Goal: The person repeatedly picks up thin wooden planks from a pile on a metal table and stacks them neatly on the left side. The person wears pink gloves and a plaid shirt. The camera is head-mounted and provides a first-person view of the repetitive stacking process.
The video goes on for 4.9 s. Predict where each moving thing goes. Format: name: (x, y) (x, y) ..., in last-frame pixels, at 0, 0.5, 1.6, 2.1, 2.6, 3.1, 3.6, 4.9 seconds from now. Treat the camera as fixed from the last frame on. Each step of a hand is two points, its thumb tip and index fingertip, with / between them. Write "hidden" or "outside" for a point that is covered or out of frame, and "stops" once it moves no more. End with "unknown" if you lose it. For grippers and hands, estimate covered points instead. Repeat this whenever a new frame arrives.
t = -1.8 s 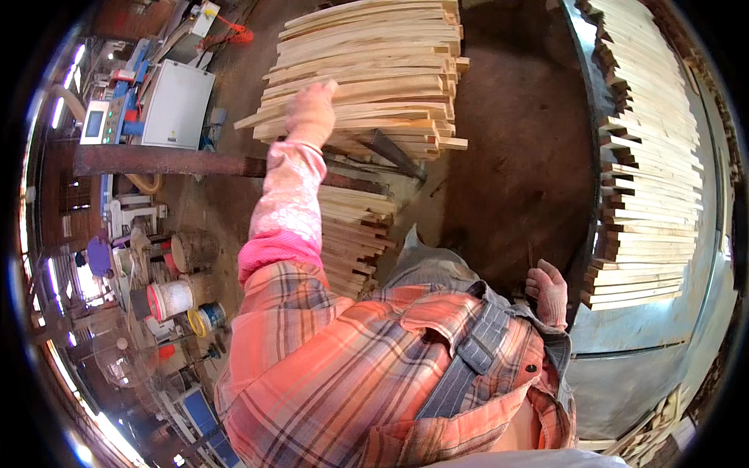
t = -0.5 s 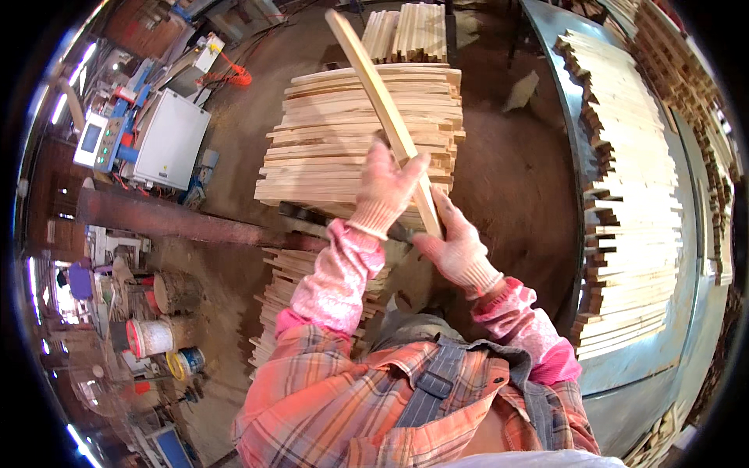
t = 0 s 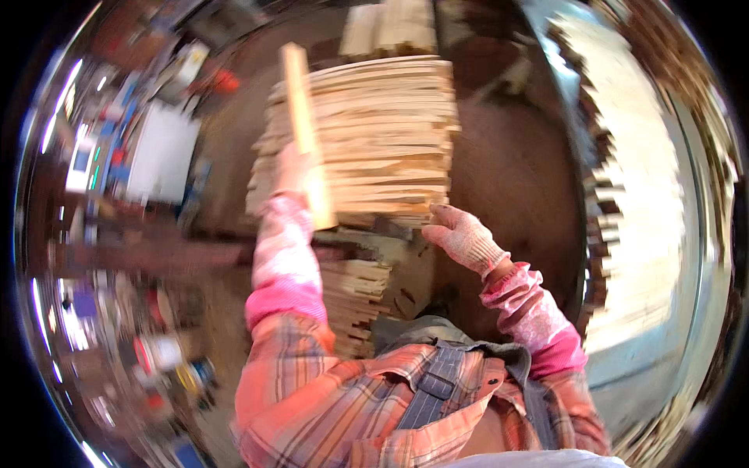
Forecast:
slim pale wooden plank: (307, 135) (446, 46) hidden hidden hidden hidden hidden hidden
bunch of curved wooden planks: hidden outside outside outside (608, 438) (612, 383) (624, 366) (630, 294)
flat knotted wooden plank: hidden (609, 457) (609, 457) (609, 457) (616, 405) (601, 395) stops
curved wooden plank: hidden hidden (626, 452) (626, 452) (626, 452) (633, 428) (614, 454) (623, 307)
left hand: (309, 163)/(298, 158) (447, 98)/(440, 80) (601, 431)/(606, 425) (599, 442)/(606, 434) (611, 405)/(608, 397) (605, 366)/(617, 342) (613, 355)/(635, 328) (633, 277)/(646, 263)
right hand: (410, 236)/(417, 216) (543, 351)/(547, 347) outside outside (590, 445)/(593, 435) (603, 453)/(605, 452) (604, 456)/(608, 448) (639, 395)/(640, 399)

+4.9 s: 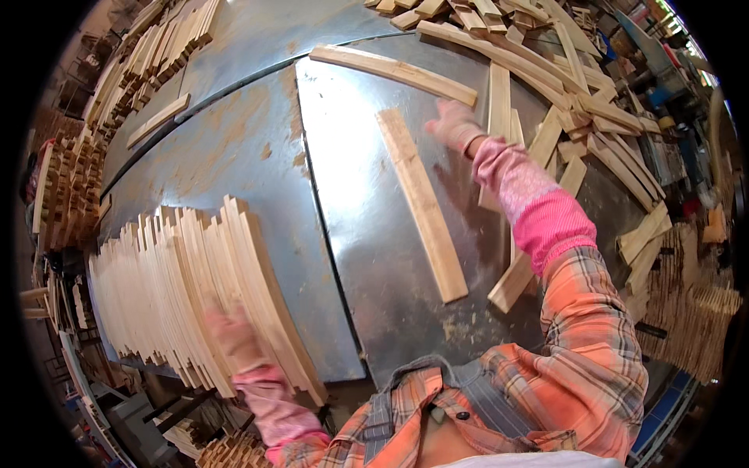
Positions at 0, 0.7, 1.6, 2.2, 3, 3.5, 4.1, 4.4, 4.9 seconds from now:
flat knotted wooden plank: (421, 205) (392, 199) (362, 261) (302, 329) (337, 325) hidden hidden hidden hidden
curved wooden plank: (394, 73) (423, 53) (370, 258) (308, 322) (350, 321) hidden hidden hidden hidden
flat wooden plank: (536, 236) (536, 236) (536, 236) (522, 209) (454, 221) (292, 263) (290, 278) stops
flat wooden plank: (499, 129) (499, 129) (499, 129) (499, 129) (481, 218) (309, 261) (300, 275) stops
bunch of wide curved planks: hidden hidden hidden hidden (574, 90) (574, 90) (574, 95) (572, 109) (565, 189)
wide pale wooden plank: hidden hidden hidden hidden hidden (550, 80) (550, 80) (551, 90) (526, 188)
left hand: (238, 302)/(217, 291) (411, 228)/(380, 200) (378, 255)/(366, 254) (316, 324)/(292, 311) (485, 267)/(459, 255) (341, 329)/(316, 323) (520, 65)/(502, 49) (545, 118)/(530, 110) (530, 281)/(520, 266)
right hand: (422, 127)/(434, 107) (449, 118)/(445, 122) (377, 239)/(370, 244) (502, 220)/(533, 195) (488, 243)/(484, 221) (568, 101)/(562, 109) (567, 93)/(560, 89) (561, 130)/(551, 125) (553, 262)/(534, 248)

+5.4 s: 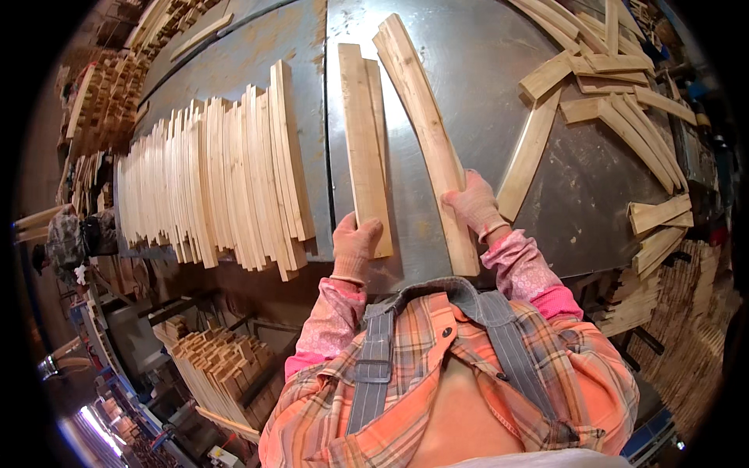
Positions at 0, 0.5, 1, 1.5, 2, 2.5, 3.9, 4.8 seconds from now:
bunch of wide curved planks: (429, 140) (389, 153) (378, 152) (334, 164) (303, 157) stops
wide pale wooden plank: (364, 150) (373, 157) (362, 152) (319, 162) (237, 193) (260, 219) hidden hidden
pair of curved wooden planks: outside outside outside outside outside outside outside (460, 41)
curved wooden plank: (540, 15) (540, 15) (540, 15) (540, 15) (540, 15) (540, 15) (540, 15) (495, 49)
left hand: (377, 218)/(372, 210) (402, 183)/(358, 161) (372, 159)/(351, 150) (319, 183)/(312, 188) (232, 200)/(240, 193) (215, 211)/(213, 198) (443, 57)/(441, 55) (487, 85)/(467, 86)
right hand: (445, 196)/(456, 183) (404, 220)/(411, 201) (376, 199)/(392, 178) (335, 204)/(344, 177) (305, 211)/(323, 178) (300, 233)/(307, 227) (558, 80)/(566, 73) (529, 112)/(525, 108)

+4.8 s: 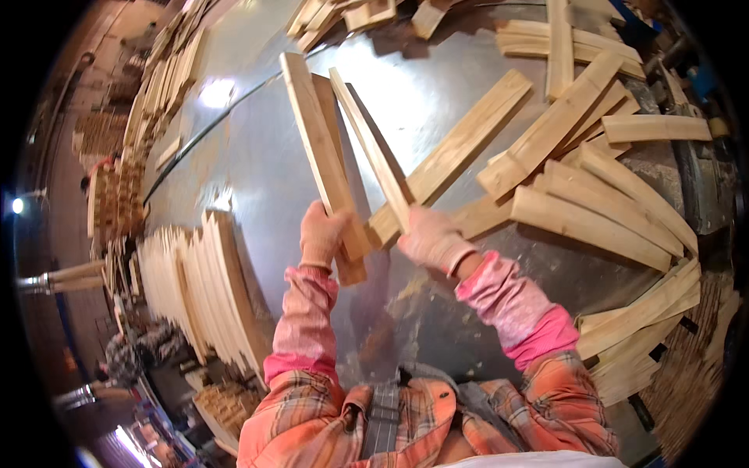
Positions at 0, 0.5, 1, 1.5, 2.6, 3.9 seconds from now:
pair of curved wooden planks: (324, 161) (280, 276) (233, 283) (233, 283) (233, 283) hidden
curved wooden plank: (374, 150) (294, 272) (247, 279) (247, 279) (247, 279) hidden
bunch of curved wooden planks: (620, 199) (620, 199) (620, 199) (622, 204) (311, 336) (242, 330)
curved wooden plank: (589, 229) (589, 229) (589, 229) (595, 235) (408, 343) (262, 336)
left hand: (355, 217)/(342, 216) (299, 296)/(272, 284) (305, 235)/(289, 211) (550, 146)/(527, 116) (302, 338)/(327, 340) (256, 322)/(241, 307)
right hand: (402, 246)/(410, 229) (372, 320)/(382, 297) (564, 265)/(564, 277) (612, 233)/(604, 227) (406, 323)/(429, 310) (271, 337)/(285, 311)

